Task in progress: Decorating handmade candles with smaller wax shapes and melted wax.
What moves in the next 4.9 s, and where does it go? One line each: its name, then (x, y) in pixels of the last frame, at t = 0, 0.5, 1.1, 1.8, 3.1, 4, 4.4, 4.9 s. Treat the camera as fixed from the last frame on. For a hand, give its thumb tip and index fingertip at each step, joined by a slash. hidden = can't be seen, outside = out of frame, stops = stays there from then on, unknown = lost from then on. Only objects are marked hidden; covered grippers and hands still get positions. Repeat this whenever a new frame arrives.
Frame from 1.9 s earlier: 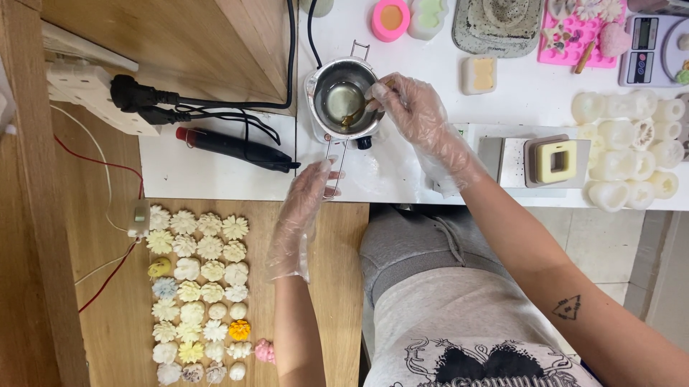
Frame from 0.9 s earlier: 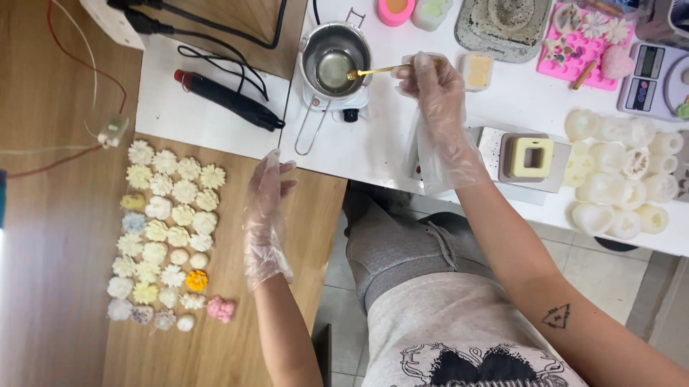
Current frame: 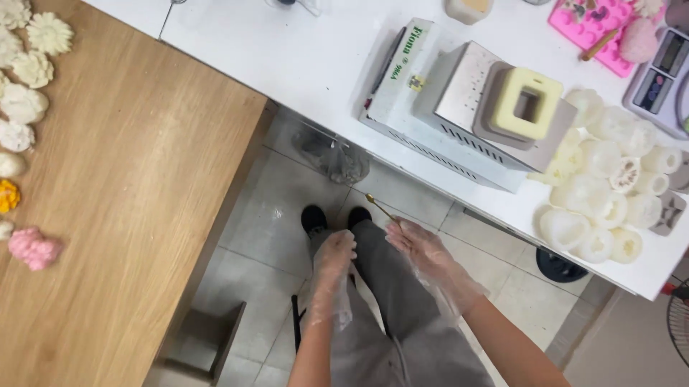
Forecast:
gold spoon: (383, 211) (356, 157) (353, 198) (474, 216) outside outside (562, 9) (607, 82)
left hand: (348, 232)/(348, 231) (346, 243)/(346, 239) (326, 255)/(329, 250) (335, 222)/(339, 208) outside outside/(221, 31) outside/(375, 90) (522, 92)/(460, 182)
right hand: (407, 224)/(397, 219) (371, 175)/(369, 169) (368, 220)/(357, 222) (510, 276)/(472, 259) outside outside outside/(616, 69) outside/(670, 113)

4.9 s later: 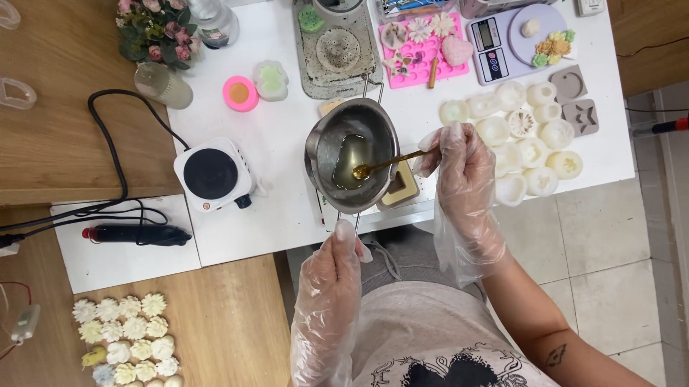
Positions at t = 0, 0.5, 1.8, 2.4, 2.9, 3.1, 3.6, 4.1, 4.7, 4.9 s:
gold spoon: (393, 161) (372, 168) (230, 173) (229, 168) (273, 156) (329, 154) (420, 154) (421, 155) (419, 158) (420, 161)
steel melting pot: (352, 156) (332, 161) (205, 193) (197, 186) (204, 176) stops
left hand: (342, 227)/(356, 261) (330, 227)/(350, 259) (223, 228)/(255, 245) (211, 226)/(244, 227) (174, 247)/(193, 248) (148, 263)/(165, 261) (212, 254)/(223, 233) (268, 229)/(271, 212) stops
right hand: (455, 130)/(436, 146) (437, 127)/(419, 141) (285, 131)/(282, 143) (280, 129)/(277, 138) (335, 113)/(327, 127) (388, 113)/(376, 126) (462, 122)/(448, 133) (456, 128)/(443, 133) (457, 130)/(444, 141) (458, 132)/(444, 145)

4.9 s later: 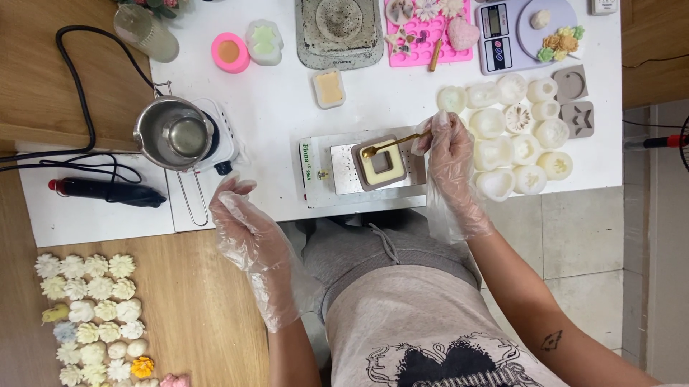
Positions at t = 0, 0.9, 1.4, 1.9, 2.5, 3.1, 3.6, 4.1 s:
gold spoon: (393, 142) (387, 151) (362, 125) (203, 137) (171, 145) stops
left hand: (228, 193)/(235, 177) (226, 194)/(234, 178) (199, 211)/(213, 191) (158, 223)/(181, 200) unknown
right hand: (440, 118)/(426, 130) (422, 144)/(421, 156) (421, 110)/(405, 122) (223, 122)/(227, 127) (507, 112)/(511, 101) (552, 50)/(571, 39) (542, 52)/(556, 46) outside

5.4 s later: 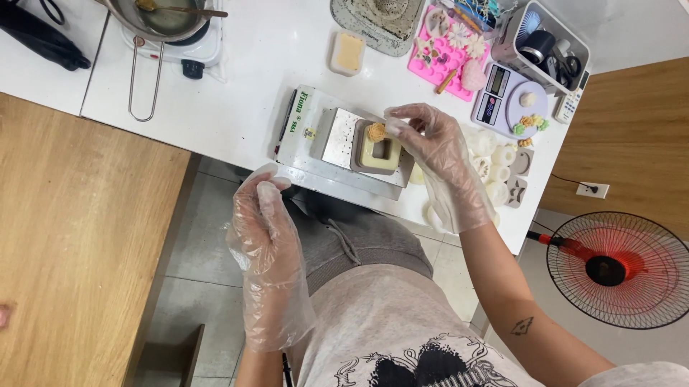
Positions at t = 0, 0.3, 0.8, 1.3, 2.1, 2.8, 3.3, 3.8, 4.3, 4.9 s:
left hand: (268, 187)/(271, 173) (269, 187)/(274, 174) (269, 187)/(272, 173) (269, 187)/(274, 174) (284, 185)/(285, 172) (345, 153)/(330, 149) (391, 139)/(364, 146) (356, 137)/(344, 141) (338, 144)/(320, 147) (301, 141)/(288, 162)
right hand: (387, 132)/(390, 116) (372, 133)/(379, 120) (366, 132)/(374, 118) (363, 131)/(371, 120) (399, 115)/(394, 103) (544, 166)/(539, 168) (535, 150)/(529, 156) (534, 162)/(531, 165) (531, 176)/(525, 180) (497, 153)/(509, 151)

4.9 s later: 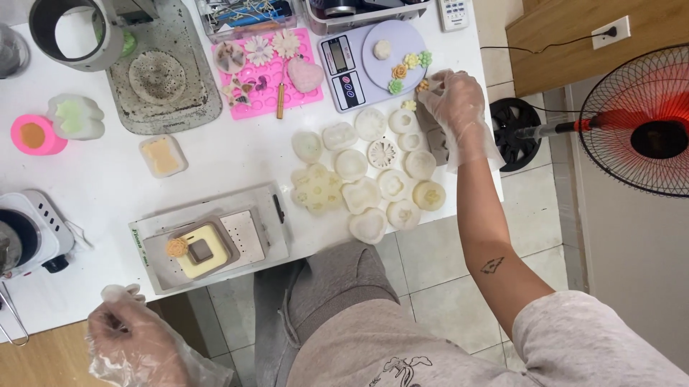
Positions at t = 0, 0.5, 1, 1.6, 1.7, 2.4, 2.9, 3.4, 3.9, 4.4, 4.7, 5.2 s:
small orange wax succulent: (424, 85) (434, 77) (398, 48) (399, 43) stops
pale yellow wax succulent: (409, 105) (409, 105) (409, 105) (409, 105) (400, 104) (412, 101) (436, 89) (292, 242) outside (110, 335) (81, 330) (30, 355)
left hand: (112, 290)/(132, 299) (101, 333)/(113, 334) (98, 340)/(114, 342) (94, 345)/(108, 348) (92, 345)/(110, 348) (97, 334)/(120, 337) (114, 302)/(131, 303) (165, 300)/(178, 283) (161, 360)/(188, 328) (168, 309)/(182, 287) (158, 314)/(142, 295) (110, 333)/(96, 322)
right hand: (421, 96)/(438, 82) (430, 83)/(443, 77) (398, 48)/(410, 42) (411, 115)/(399, 102) (409, 114)/(396, 101) (414, 104)/(420, 97) (445, 85)/(442, 79) (332, 229)/(342, 207) (197, 359)/(190, 330) (186, 331)/(167, 299) (212, 171)/(207, 154) (209, 161)/(203, 147)

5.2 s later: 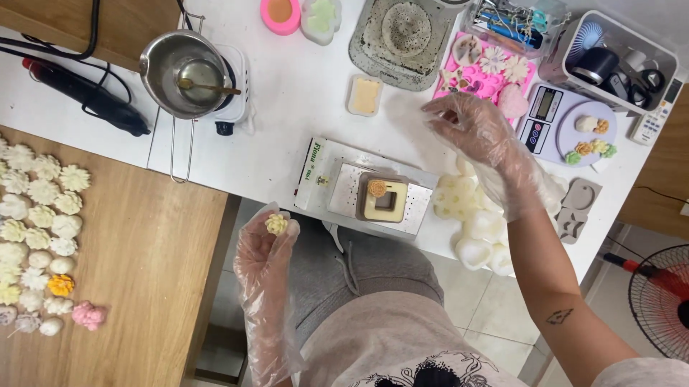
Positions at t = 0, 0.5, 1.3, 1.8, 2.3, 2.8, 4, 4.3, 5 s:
pale yellow wax succulent: (277, 224) (301, 197) (308, 235) (310, 237) (310, 242) (314, 242) (326, 234) hidden hidden
yellow craft knife: hidden hidden hidden hidden hidden (529, 35) outside (550, 101) (327, 225)
left hand: (292, 229)/(275, 212) (316, 205)/(300, 178) (328, 228)/(318, 225) (327, 230)/(318, 230) (324, 232)/(316, 234) (328, 234)/(320, 233) (346, 213)/(345, 219) (390, 206)/(397, 207) (300, 282)/(320, 280)
right hand: (432, 125)/(430, 108) (518, 144)/(525, 137) (575, 35)/(571, 34) (521, 41)/(526, 43) (509, 33)/(502, 25) outside (571, 7)/outside (504, 120)/(497, 108) (343, 278)/(359, 221)

